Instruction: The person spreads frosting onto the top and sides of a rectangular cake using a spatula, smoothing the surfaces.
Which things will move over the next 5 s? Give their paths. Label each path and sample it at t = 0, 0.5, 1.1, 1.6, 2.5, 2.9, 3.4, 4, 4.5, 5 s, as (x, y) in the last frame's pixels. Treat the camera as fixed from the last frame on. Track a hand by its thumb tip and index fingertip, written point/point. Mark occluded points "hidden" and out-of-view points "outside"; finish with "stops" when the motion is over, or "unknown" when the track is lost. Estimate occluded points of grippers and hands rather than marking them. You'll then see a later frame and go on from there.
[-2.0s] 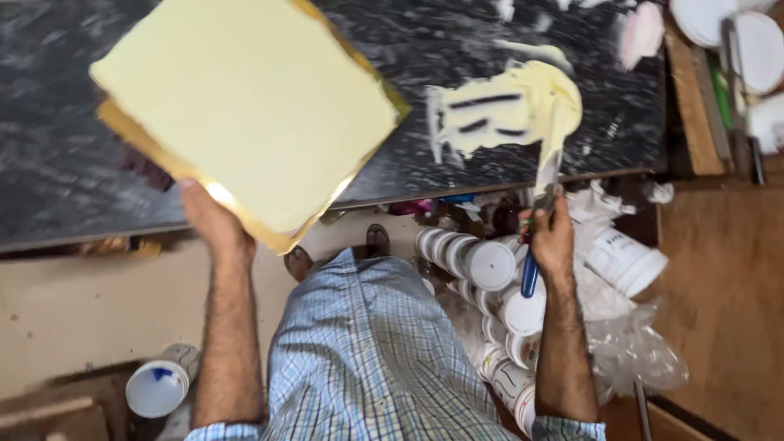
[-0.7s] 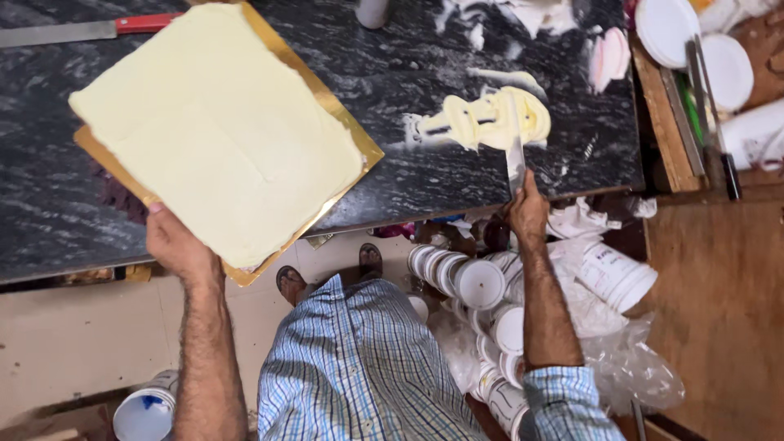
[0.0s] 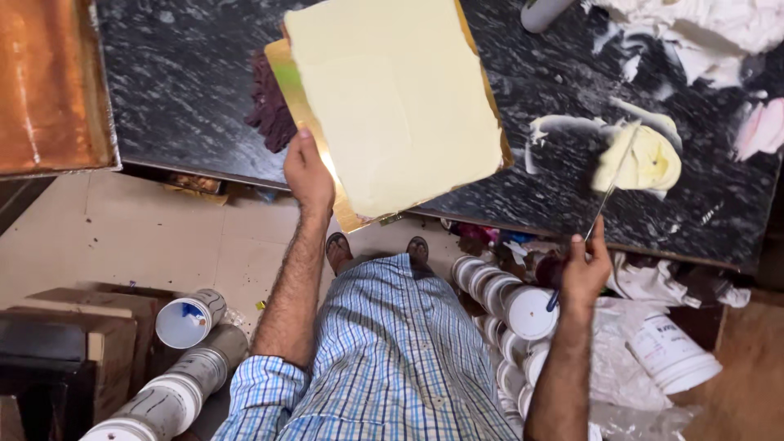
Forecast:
rectangular frosted cake on gold board: (392, 104) (386, 105) (393, 132) (431, 115) (442, 92) (436, 87) (432, 76) (478, 83) (419, 88) (422, 95)
blue-handled metal spatula: (597, 218) (523, 234) (638, 245) (664, 239) (402, 5) (398, 17) (418, 20) (646, 132) (633, 196) (600, 193)
left hand: (301, 134)/(316, 131) (305, 133)/(316, 146) (329, 109)/(346, 115) (343, 136)/(353, 138) (410, 102)/(419, 100) (407, 103)/(415, 98) (406, 99)/(411, 95) (405, 110)/(415, 108) (357, 112)/(371, 112) (366, 112)/(377, 107)
right hand: (572, 240)/(590, 216) (518, 254)/(518, 245) (642, 273)/(644, 251) (681, 263)/(670, 237) (422, 5)/(405, 3) (414, 26)/(396, 18) (440, 28)/(415, 29) (678, 179)/(656, 143) (639, 217)/(641, 201) (603, 212)/(602, 188)

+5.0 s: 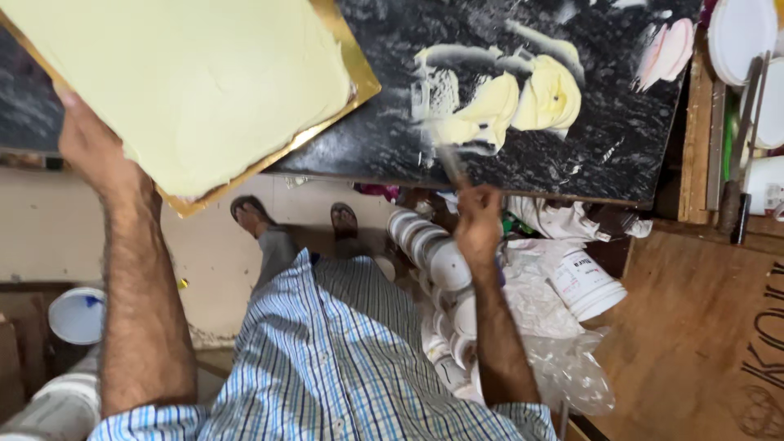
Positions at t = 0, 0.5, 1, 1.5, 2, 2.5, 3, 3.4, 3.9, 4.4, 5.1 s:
rectangular frosted cake on gold board: (190, 67) (280, 80) (240, 70) (215, 66) (224, 39) (186, 67) (184, 91) (180, 76) (277, 78) (171, 36) (226, 68)
blue-handled metal spatula: (459, 184) (482, 230) (388, 116) (225, 101) (216, 79) (216, 173) (199, 160) (315, 212) (546, 168) (533, 167) (431, 194)
left hand: (69, 102)/(116, 88) (143, 91)/(167, 101) (221, 141)/(241, 114) (226, 120)/(231, 85) (228, 143)/(296, 135) (182, 144)/(259, 109) (149, 130)/(224, 79) (114, 104)/(180, 51) (186, 168)/(195, 135) (142, 195)/(191, 174) (90, 174)/(140, 125)
right hand: (463, 206)/(460, 179) (486, 231)/(483, 209) (405, 155)/(396, 95) (205, 112)/(219, 88) (200, 90)/(208, 87) (189, 183)/(207, 164) (166, 167)/(184, 154) (322, 232)/(309, 200) (540, 238)/(545, 187) (529, 207)/(539, 178) (436, 221)/(442, 188)

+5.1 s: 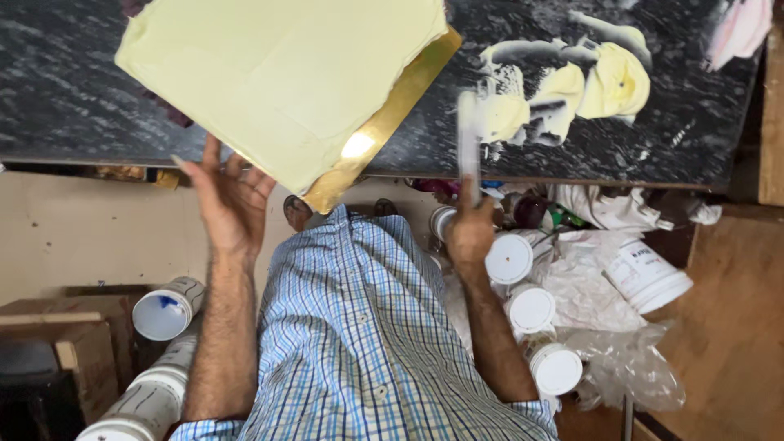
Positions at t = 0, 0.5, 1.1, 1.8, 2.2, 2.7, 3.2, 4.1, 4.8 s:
rectangular frosted cake on gold board: (288, 74) (263, 46) (251, 65) (368, 37) (373, 24) (375, 21) (376, 17) (399, 27) (338, 15)
blue-handled metal spatula: (469, 184) (481, 185) (495, 201) outside outside (207, 8) outside hidden (594, 124)
crumpled maroon cloth: (169, 110) (169, 110) (169, 110) (169, 110) (169, 110) (169, 110) (169, 110) (232, 27) (204, 69)
left hand: (184, 169)/(216, 129) (148, 155)/(202, 111) (105, 156)/(182, 104) (226, 71)/(286, 25) (225, 67)/(287, 14) (226, 69)/(285, 37) (229, 71)/(291, 41) (270, 62)/(267, 43) (194, 166)/(218, 145)
right hand: (475, 210)/(479, 176) (482, 209)/(477, 194) (505, 209)/(497, 190) (342, 5)/outside outside (195, 21)/outside outside unknown

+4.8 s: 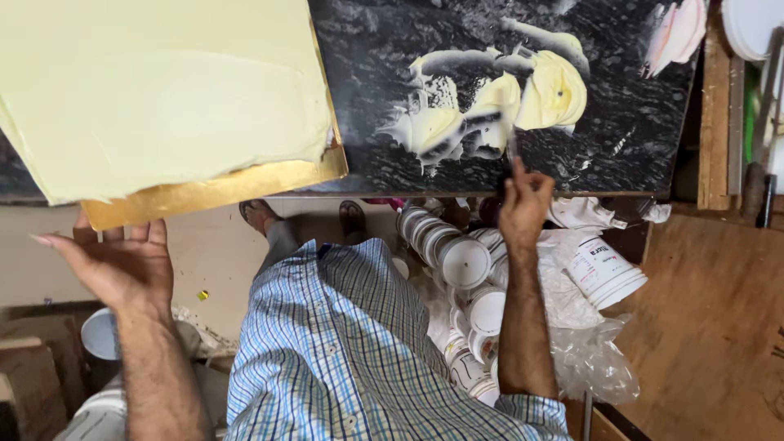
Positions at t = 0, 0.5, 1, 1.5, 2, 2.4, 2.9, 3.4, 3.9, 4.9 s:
rectangular frosted cake on gold board: (165, 92) (176, 124) (266, 83) (299, 38) (324, 31) (325, 53) (293, 64) (247, 115) (182, 115) (188, 93)
blue-handled metal spatula: (513, 159) (461, 230) (383, 184) (141, 109) (225, 179) (174, 153) (255, 212) (494, 278) (519, 201) (497, 209)
crumpled maroon cloth: (16, 113) outside stops
left hand: (44, 243)/(90, 205) (88, 236)/(126, 193) (214, 227)/(239, 202) (227, 212)/(260, 190) (238, 204)/(266, 186) (221, 194)/(257, 180) (185, 173)/(229, 181) (135, 161)/(157, 132) (140, 170)/(114, 154) (105, 124)/(82, 85)
right hand: (510, 183)/(516, 159) (469, 229)/(464, 209) (400, 234)/(388, 154) (115, 134)/(133, 122) (188, 199)/(215, 177) (116, 165)/(137, 151) (250, 238)/(244, 201) (552, 339)/(500, 265) (532, 238)/(525, 198) (487, 231)/(499, 201)

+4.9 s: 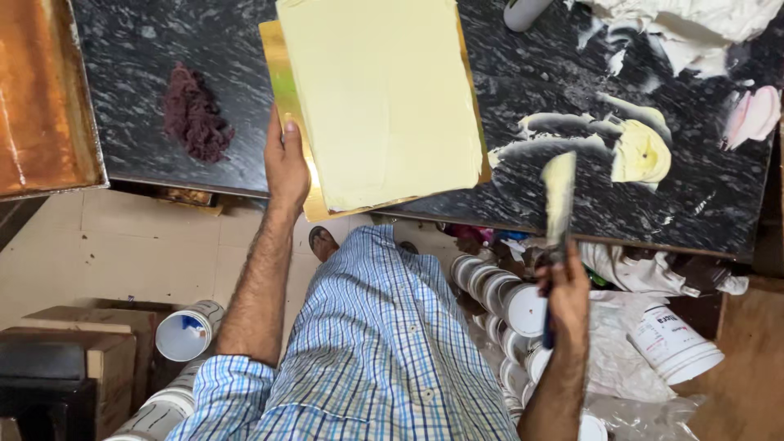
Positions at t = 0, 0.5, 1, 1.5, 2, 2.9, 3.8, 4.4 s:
rectangular frosted cake on gold board: (377, 98) (370, 113) (387, 135) (411, 140) (426, 110) (396, 127) (509, 115) (353, 86)
blue-handled metal spatula: (556, 245) (522, 228) (631, 228) (592, 257) (609, 102) (382, 93) (545, 170) (602, 197)
left hand: (287, 122)/(277, 97) (287, 123)/(277, 101) (317, 114)/(315, 93) (312, 135)/(311, 131) (382, 134)/(370, 113) (383, 143)/(374, 118) (461, 117)/(454, 91) (300, 128)/(291, 111)
right hand: (545, 263)/(558, 239) (513, 250)/(523, 225) (625, 261)/(630, 240) (610, 281)/(598, 260) (646, 123)/(630, 85) (384, 99)/(387, 86) (468, 239)/(458, 218) (590, 213)/(599, 199)

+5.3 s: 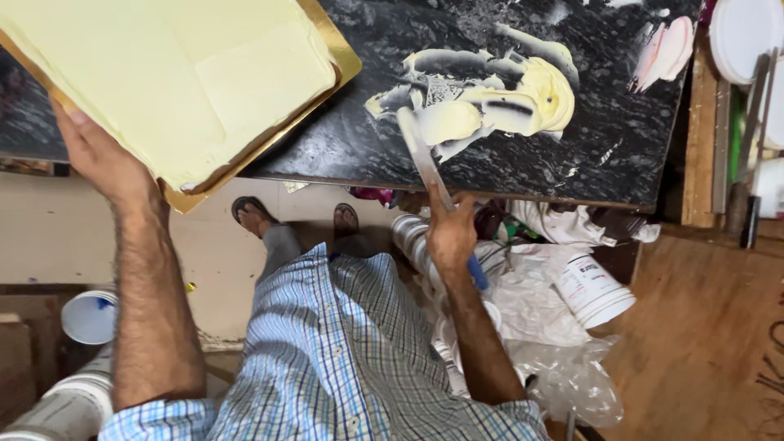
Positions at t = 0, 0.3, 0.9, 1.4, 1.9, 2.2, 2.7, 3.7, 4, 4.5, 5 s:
rectangular frosted cake on gold board: (172, 74) (198, 107) (178, 79) (276, 42) (287, 36) (281, 58) (269, 61) (125, 48) outside outside (75, 31)
blue-handled metal spatula: (440, 196) (502, 188) (549, 195) (222, 92) (222, 163) (177, 143) (203, 168) (453, 161) (519, 145) (519, 144) (400, 182)
left hand: (78, 117)/(63, 86) (77, 105)/(71, 73) (180, 171)/(212, 135) (242, 160)/(263, 132) (228, 153)/(261, 122) (187, 157)/(262, 122) (138, 135)/(228, 82) (128, 145)/(163, 117) (179, 187)/(223, 166) (135, 193)/(182, 185) (66, 156)/(145, 120)
right hand: (443, 215)/(440, 183) (507, 213)/(504, 189) (560, 236)/(554, 173) (217, 114)/(210, 95) (185, 167)/(211, 154) (150, 167)/(172, 148) (184, 180)/(195, 157) (463, 204)/(460, 168) (510, 186)/(520, 160) (513, 170)/(525, 148) (411, 195)/(411, 183)

